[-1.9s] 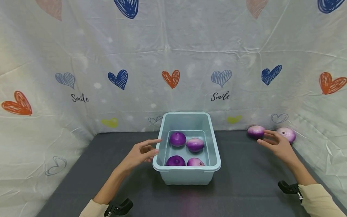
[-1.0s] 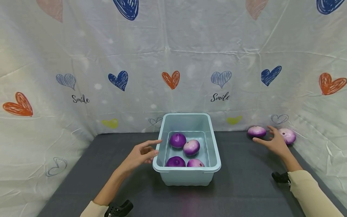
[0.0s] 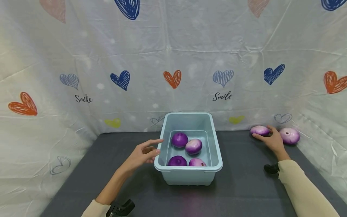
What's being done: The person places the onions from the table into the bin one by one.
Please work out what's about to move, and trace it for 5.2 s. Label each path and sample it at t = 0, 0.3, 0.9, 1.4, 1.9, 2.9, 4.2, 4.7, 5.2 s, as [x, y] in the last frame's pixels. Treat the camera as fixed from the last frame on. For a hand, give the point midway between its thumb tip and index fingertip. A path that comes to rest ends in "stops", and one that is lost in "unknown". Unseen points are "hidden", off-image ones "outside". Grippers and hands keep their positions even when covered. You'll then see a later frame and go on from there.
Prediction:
purple and white onion: [260, 131] [259, 131] [262, 134] [261, 134] [254, 134] [240, 136] [212, 116] [209, 118] [201, 155]
right hand: [248, 129] [249, 129] [251, 133] [250, 133] [243, 132] [230, 134] [204, 115] [201, 117] [202, 119]

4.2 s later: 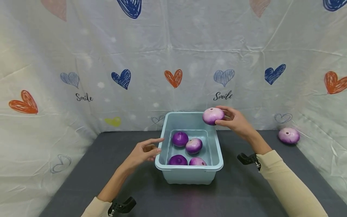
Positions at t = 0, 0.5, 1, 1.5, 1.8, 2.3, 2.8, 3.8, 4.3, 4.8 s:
purple and white onion: [213, 116] [210, 118] [202, 155] stops
right hand: [204, 115] [202, 117] [202, 118] [215, 119] [225, 124] [259, 134] [273, 133] [274, 130] stops

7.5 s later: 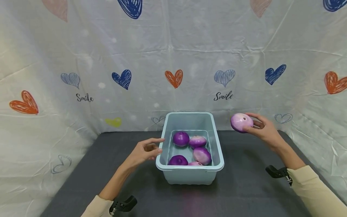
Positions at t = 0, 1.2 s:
purple and white onion: [242, 122] [200, 122]
right hand: [231, 120] [190, 121]

